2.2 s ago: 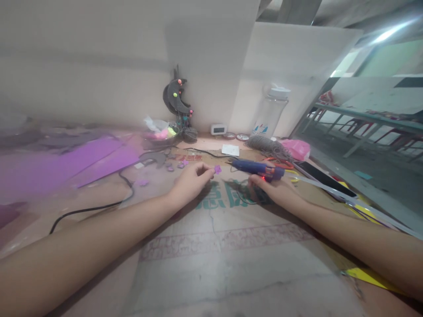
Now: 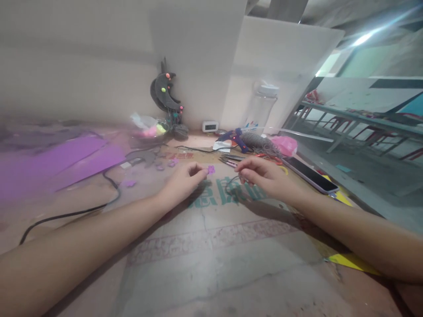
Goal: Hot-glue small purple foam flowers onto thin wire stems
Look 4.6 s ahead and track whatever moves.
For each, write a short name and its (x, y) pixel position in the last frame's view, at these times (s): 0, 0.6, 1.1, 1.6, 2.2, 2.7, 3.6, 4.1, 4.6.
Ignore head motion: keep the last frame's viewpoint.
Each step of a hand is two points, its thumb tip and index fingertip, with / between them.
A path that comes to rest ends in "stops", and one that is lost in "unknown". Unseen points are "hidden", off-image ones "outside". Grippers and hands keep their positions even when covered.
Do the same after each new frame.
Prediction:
small purple foam flower: (211, 169) (211, 170) (213, 171) (212, 170) (216, 169) (219, 177) (215, 168) stops
thin wire stem: (229, 183) (238, 216) (226, 188) (223, 179) (227, 173) hidden hidden hidden hidden
left hand: (208, 171)/(205, 178) (209, 171)/(205, 179) (210, 172)/(207, 179) (209, 171)/(207, 178) (213, 171)/(209, 179) (216, 178)/(212, 183) (214, 171)/(209, 177) (216, 175)/(212, 179) (213, 173)/(215, 178)
right hand: (242, 171)/(236, 173) (239, 212)/(234, 210) (230, 182)/(224, 178) (222, 178)/(225, 181) (221, 165)/(225, 172) (221, 165)/(224, 169) (216, 171)/(218, 177) stops

